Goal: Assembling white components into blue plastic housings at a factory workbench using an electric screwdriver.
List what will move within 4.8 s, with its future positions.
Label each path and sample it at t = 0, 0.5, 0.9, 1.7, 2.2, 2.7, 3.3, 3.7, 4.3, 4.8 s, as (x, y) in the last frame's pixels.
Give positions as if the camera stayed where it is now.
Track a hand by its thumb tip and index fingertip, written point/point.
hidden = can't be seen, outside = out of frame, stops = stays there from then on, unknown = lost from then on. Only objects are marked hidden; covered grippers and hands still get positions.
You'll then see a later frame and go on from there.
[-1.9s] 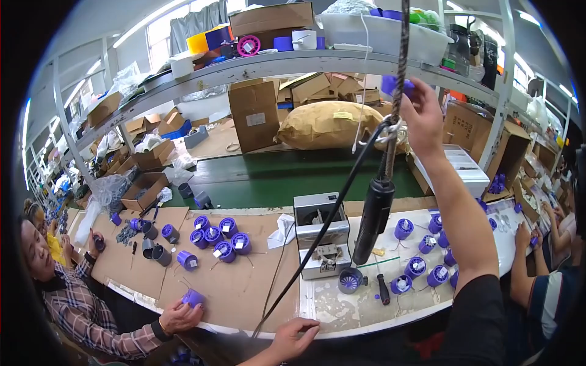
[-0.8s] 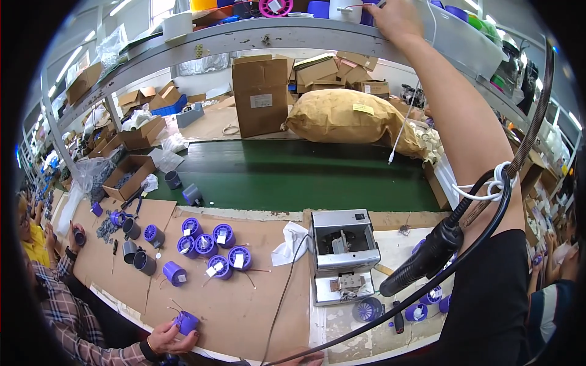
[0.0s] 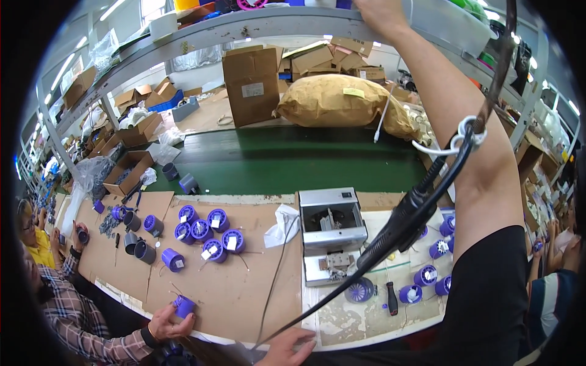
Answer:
purple plastic housing with white tag and wires: (184, 307) (184, 307) (184, 307) (184, 307) (184, 307) (184, 307) (233, 345) (261, 340) (315, 334) (321, 336)
left hand: (311, 340)/(313, 332) (303, 329)/(310, 314) (319, 337)/(329, 322) (349, 347)/(358, 341) outside outside outside outside (306, 361)/(302, 344) (316, 356)/(316, 340)

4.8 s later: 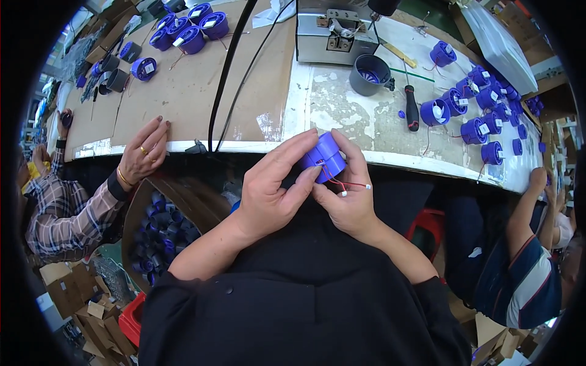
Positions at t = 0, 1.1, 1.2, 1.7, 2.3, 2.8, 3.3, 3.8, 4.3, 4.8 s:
purple plastic housing with white tag and wires: (323, 157) (322, 151) (314, 153) (270, 157) (180, 173) (152, 125) (176, 158) (173, 157) (169, 152) (193, 156)
left hand: (313, 173)/(317, 140) (301, 163)/(307, 133) (293, 166)/(298, 134) (284, 180)/(264, 135) (199, 186)/(156, 156) (163, 128)/(139, 113) (197, 173)/(151, 140) (189, 177)/(145, 138) (195, 162)/(149, 132) (213, 163)/(174, 143)
right hand: (310, 187)/(335, 132) (306, 179)/(325, 131) (303, 182)/(319, 130) (289, 193)/(289, 139) (310, 175)/(305, 148) (347, 165)/(342, 152) (265, 186)/(252, 172) (276, 185)/(265, 175) (323, 148)/(314, 139) unknown

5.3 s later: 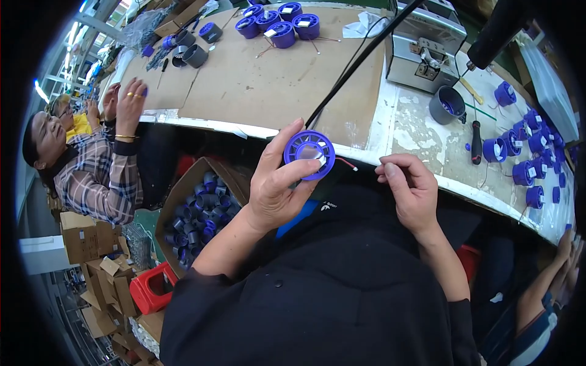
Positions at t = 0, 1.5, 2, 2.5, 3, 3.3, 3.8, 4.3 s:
purple plastic housing with white tag and wires: (309, 156) (354, 182) stops
left hand: (318, 175)/(312, 154) (350, 192)/(346, 151) (356, 197)/(351, 158) (358, 197)/(352, 157) (361, 198)/(352, 155) (362, 198)/(354, 157) (363, 202)/(355, 161) (356, 191)/(350, 156)
right hand: (390, 168)/(382, 159) (376, 188)/(374, 176) (375, 193)/(375, 186) (373, 197)/(377, 190) (377, 197)/(382, 191) (381, 195)/(381, 190) (379, 202)/(380, 200) (385, 196)/(388, 193)

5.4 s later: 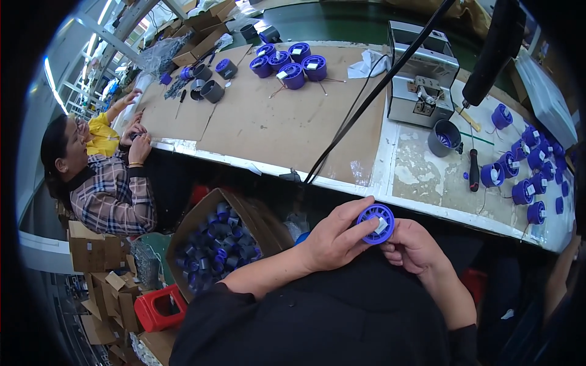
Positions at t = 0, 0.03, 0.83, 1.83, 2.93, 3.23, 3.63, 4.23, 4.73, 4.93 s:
purple plastic housing with white tag and wires: (375, 224) (376, 226) (378, 231) (401, 221) (444, 240) (450, 238) (439, 235) (415, 172) stops
left hand: (370, 237)/(378, 218) (370, 238)/(379, 219) (372, 245)/(381, 224) (397, 227)/(403, 193) (425, 239)/(434, 233) (427, 237)/(435, 231) (418, 243)/(418, 231) (415, 187)/(416, 149) (412, 192)/(413, 154) (413, 193)/(414, 157)
right hand: (386, 232)/(385, 238) (385, 233)/(384, 240) (388, 243)/(388, 256) (408, 244)/(416, 203) (429, 258)/(447, 215) (431, 254)/(460, 218) (431, 244)/(453, 215) (418, 205)/(419, 168) (507, 134)/(511, 97) (503, 36)/(493, 15)

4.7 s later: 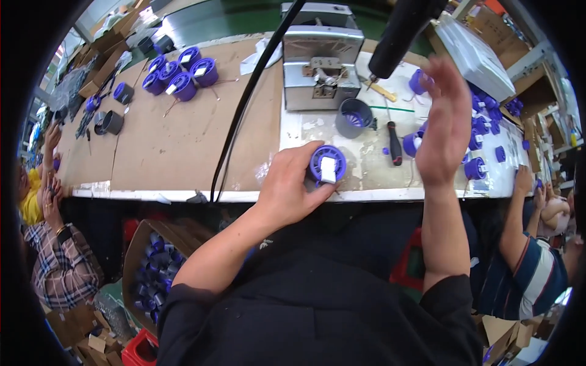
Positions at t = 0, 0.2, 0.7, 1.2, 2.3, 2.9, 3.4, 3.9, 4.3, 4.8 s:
black electric screwdriver: (402, 32) (404, 24) (433, 28) (412, 11) (422, 92) (393, 88) (389, 86) (385, 82) (379, 76) (368, 81)
right hand: (430, 105)/(433, 62) outside (436, 13)/outside (398, 13)/outside (454, 86)/(387, 52) (376, 86)/(345, 63) (368, 86)/(343, 66) (351, 84)/(330, 69) (330, 87)/(339, 60) (298, 121)/(317, 72)

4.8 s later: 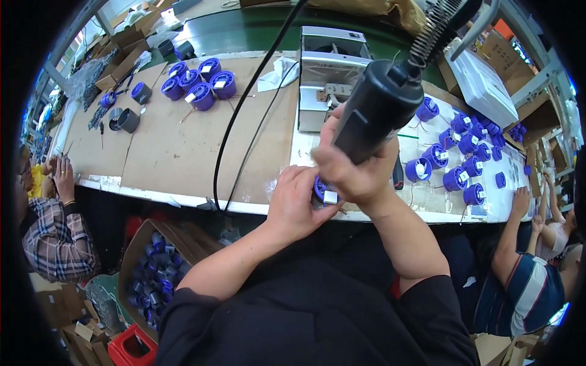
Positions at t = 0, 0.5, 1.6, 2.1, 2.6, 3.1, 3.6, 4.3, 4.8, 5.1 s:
black electric screwdriver: (375, 114) (371, 113) (420, 118) (411, 128) (412, 120) (414, 134) (405, 131) (408, 120) (421, 108) (393, 102)
left hand: (333, 205)/(324, 178) (334, 200)/(324, 172) (336, 200)/(327, 170) (337, 200)/(326, 171) (333, 186)/(328, 159) (325, 187)/(321, 154) (328, 204)/(330, 165) (332, 202)/(330, 167) (323, 170)/(325, 144) (329, 191)/(335, 162)
right hand: (311, 148)/(331, 105) (327, 134)/(334, 105) (390, 108)/(382, 83) (399, 122)/(388, 91) (438, 106)/(403, 67) (419, 134)/(399, 93) (391, 134)/(380, 99) (391, 111)/(377, 88) (422, 86)/(404, 55) (390, 71)/(382, 64)

